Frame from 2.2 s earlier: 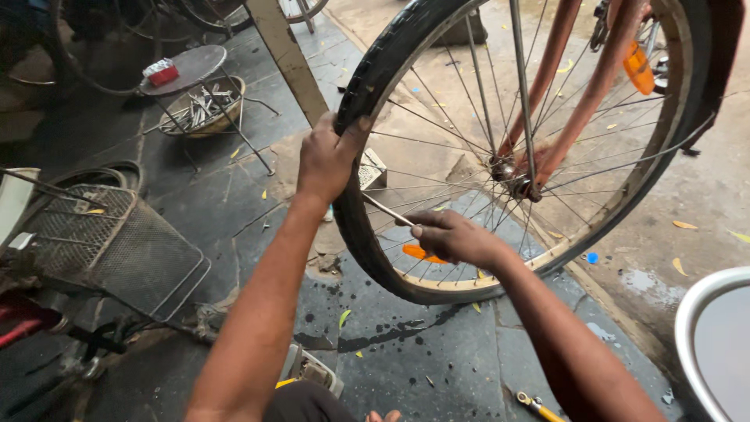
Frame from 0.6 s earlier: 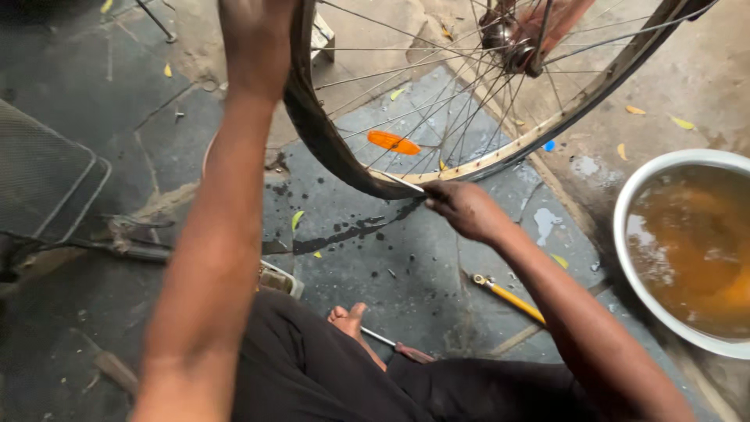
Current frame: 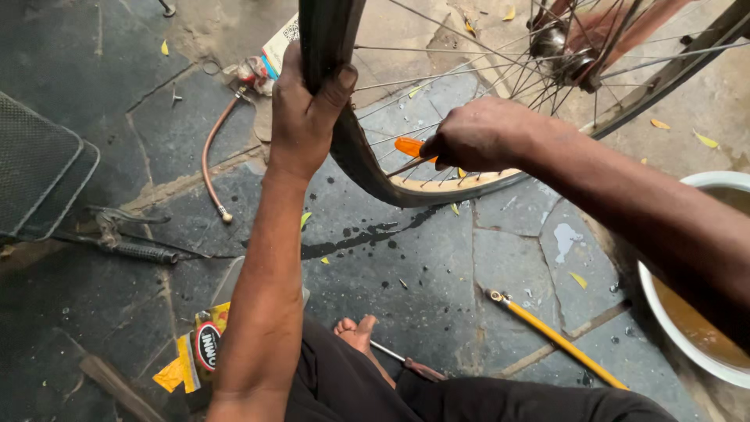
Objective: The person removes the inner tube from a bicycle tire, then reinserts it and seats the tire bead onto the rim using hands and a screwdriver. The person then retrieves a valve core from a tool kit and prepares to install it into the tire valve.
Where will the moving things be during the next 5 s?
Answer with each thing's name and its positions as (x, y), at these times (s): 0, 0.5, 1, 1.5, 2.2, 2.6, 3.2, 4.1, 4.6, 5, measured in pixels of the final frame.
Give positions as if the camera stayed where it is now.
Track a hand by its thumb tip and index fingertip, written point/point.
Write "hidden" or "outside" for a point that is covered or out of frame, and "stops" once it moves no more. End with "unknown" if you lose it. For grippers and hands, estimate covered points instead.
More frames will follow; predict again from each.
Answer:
bicycle front wheel with black tire and orange reflector: (551, 61) (543, 57) (550, 58) (557, 54) (553, 52) (560, 53) (560, 56) (557, 42) (557, 46) (483, 135)
flat screwdriver with dark red handle: (422, 161) (397, 227) (379, 215) (393, 220) (400, 147) (319, 229) (341, 203) (299, 196) (331, 227) (420, 332)
left hand: (352, 76)/(337, 59) (362, 78)/(350, 55) (360, 86)/(353, 61) (371, 88)/(354, 56) (371, 83)/(348, 42) (367, 99)/(368, 66) (356, 113)/(348, 91) (354, 98)/(347, 92) (352, 102)/(349, 88) (344, 113)/(346, 97)
right hand: (444, 164)/(426, 156) (396, 233)/(395, 223) (361, 223)/(364, 220) (397, 233)/(395, 217) (406, 150)/(421, 145) (318, 213)/(313, 213) (339, 188)/(333, 187) (308, 173)/(310, 174) (322, 217)/(326, 217) (423, 337)/(430, 332)

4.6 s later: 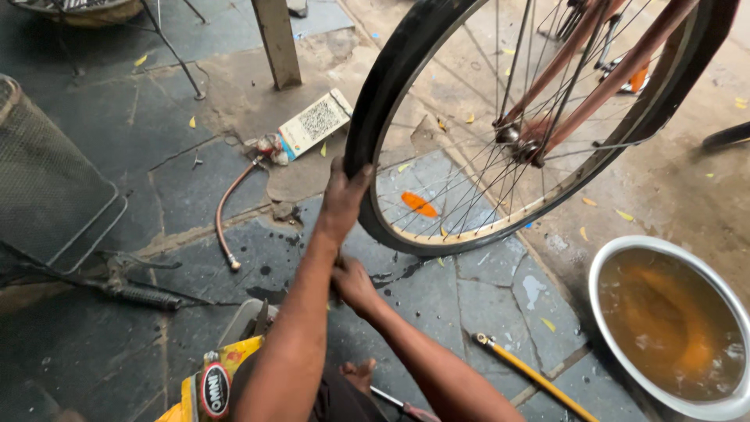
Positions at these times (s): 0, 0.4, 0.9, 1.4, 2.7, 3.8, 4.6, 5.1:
bicycle front wheel with black tire and orange reflector: (516, 135) (471, 191) (481, 175) (419, 205) (388, 257) stops
flat screwdriver with dark red handle: (337, 272) (416, 375) (421, 383) stops
yellow OMNI packet: (216, 387) (216, 387) (216, 387) (216, 387) outside outside stops
wooden block wrapped in reddish sandpaper: hidden hidden hidden hidden (205, 386) (205, 386) (201, 371) outside
left hand: (367, 167)/(361, 158) (361, 175)/(362, 164) (382, 202)/(377, 182) (412, 184)/(393, 152) (158, 374)/(144, 373) (155, 394)/(129, 384) (203, 346)/(192, 343) outside
right hand: (323, 268)/(326, 269) (415, 388)/(421, 385) (419, 313)/(424, 308) (411, 323)/(416, 319) (472, 335)/(460, 337) (466, 334)/(459, 325) (473, 329)/(465, 332) (444, 327)/(433, 338)

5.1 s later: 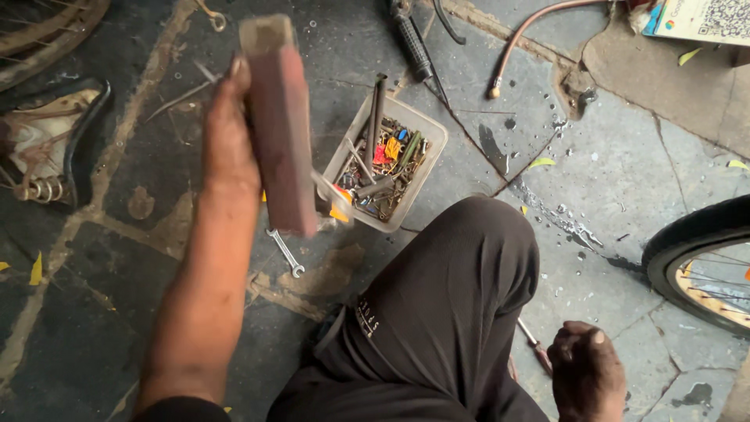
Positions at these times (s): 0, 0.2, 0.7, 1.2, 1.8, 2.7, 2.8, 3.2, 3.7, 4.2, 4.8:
wooden block wrapped in reddish sandpaper: (281, 127) (304, 225) (353, 301) (343, 307) hidden hidden hidden (381, 181) stops
large metal scissors: (319, 188) (353, 243) (394, 305) (413, 338) (621, 372) (603, 367) (587, 367) (532, 381) outside outside (585, 413)
thin black rubber valve tubing: hidden hidden hidden hidden hidden hidden (392, 129) (598, 261) (650, 420) (655, 398) (626, 369)
left hand: (240, 71)/(266, 68) (286, 141)/(310, 175) (339, 245)/(374, 286) (333, 232)/(354, 273) (392, 112)/(389, 104) (406, 152)/(391, 142) (402, 155)/(384, 142) (568, 257)/(555, 281) (655, 414)/(617, 414) (664, 398)/(699, 374) (629, 362)/(609, 361)
right hand: (596, 332)/(570, 325) (496, 329)/(491, 315) (427, 335)/(415, 321) (398, 375)/(383, 354) (569, 410)/(560, 382) (563, 399)/(538, 370) (557, 395)/(530, 361) outside/(486, 364) outside outside/(529, 420) outside/(510, 398)

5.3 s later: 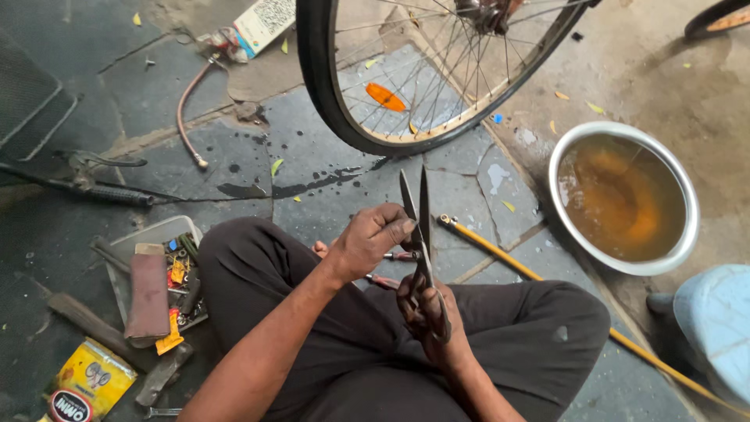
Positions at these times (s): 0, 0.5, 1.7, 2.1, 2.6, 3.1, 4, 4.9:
large metal scissors: (423, 258) (469, 262) (179, 307) (179, 307) (179, 307) (179, 307) (179, 307) hidden
small orange-yellow wrapper: (170, 334) (170, 334) hidden hidden hidden (161, 308) (168, 246) (168, 246)
thin black rubber valve tubing: (415, 225) (262, 202) (198, 287) (295, 238) (432, 209) hidden hidden hidden
left hand: (407, 223)/(400, 237) (245, 193)/(256, 203) (193, 298)/(197, 299) (210, 320)/(182, 291) (182, 285)/(176, 267) (128, 296)/(111, 281) (280, 202)/(266, 176) (395, 212)/(404, 195)
right hand: (435, 290)/(405, 298) (460, 283)/(443, 289) (195, 284)/(193, 285) (303, 235)/(306, 237) (433, 199)/(429, 203) (460, 197)/(456, 200) (457, 191)/(448, 193) (592, 214)/(588, 215)

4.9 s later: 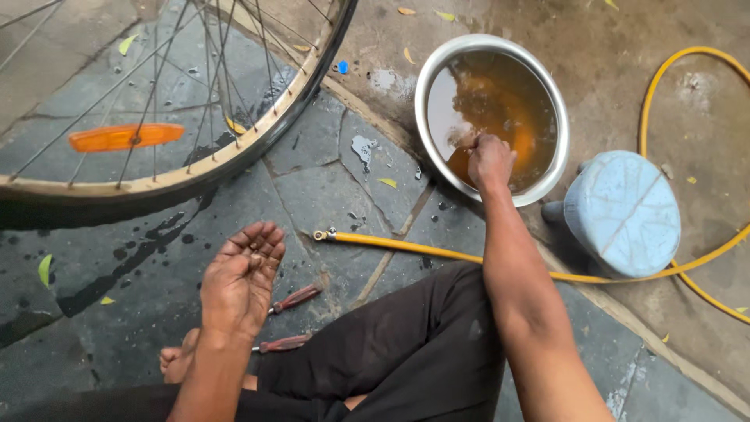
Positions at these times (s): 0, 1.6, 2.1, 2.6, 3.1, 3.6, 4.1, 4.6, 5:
thin black rubber valve tubing: hidden hidden hidden hidden hidden (296, 197) (287, 202) (287, 207) (286, 213)
small metal valve core: (254, 259) hidden hidden (247, 175) (286, 175) (284, 200) (282, 203) (282, 208) (281, 212)

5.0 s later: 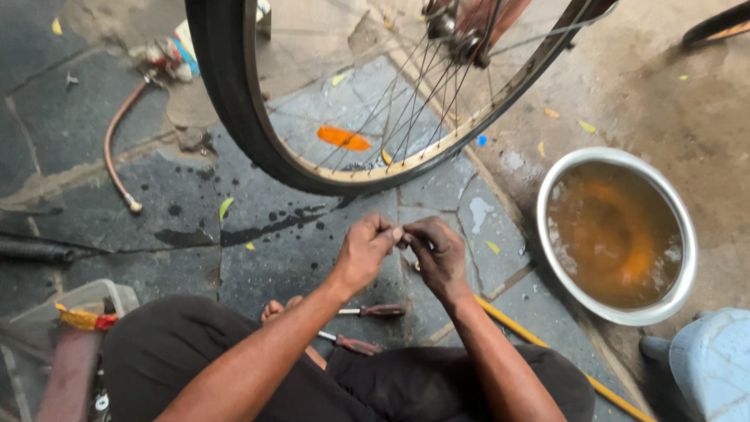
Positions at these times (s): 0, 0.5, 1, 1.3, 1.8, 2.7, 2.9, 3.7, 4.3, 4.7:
thin black rubber valve tubing: (405, 236) (401, 243) (402, 246) (403, 248) (404, 251) (406, 252) (406, 259) stops
small metal valve core: (402, 233) (398, 242) (406, 255) (403, 243) (399, 250) (402, 251) stops
left hand: (399, 231)/(399, 237) (396, 244)/(404, 253) (401, 264)/(395, 268) (397, 253)/(387, 253) (392, 250)/(388, 266) (395, 252)/(390, 264) (396, 259)/(394, 274) (401, 253)/(394, 254) (395, 255)/(390, 271) (397, 257)/(392, 274)
right hand: (406, 235)/(407, 228) (411, 245)/(407, 239) (408, 255)/(409, 265) (411, 247)/(407, 255) (411, 255)/(409, 251) (413, 259)/(410, 253) (411, 264)/(413, 262) (417, 257)/(414, 260) (416, 261)/(412, 256) (416, 263)/(414, 261)

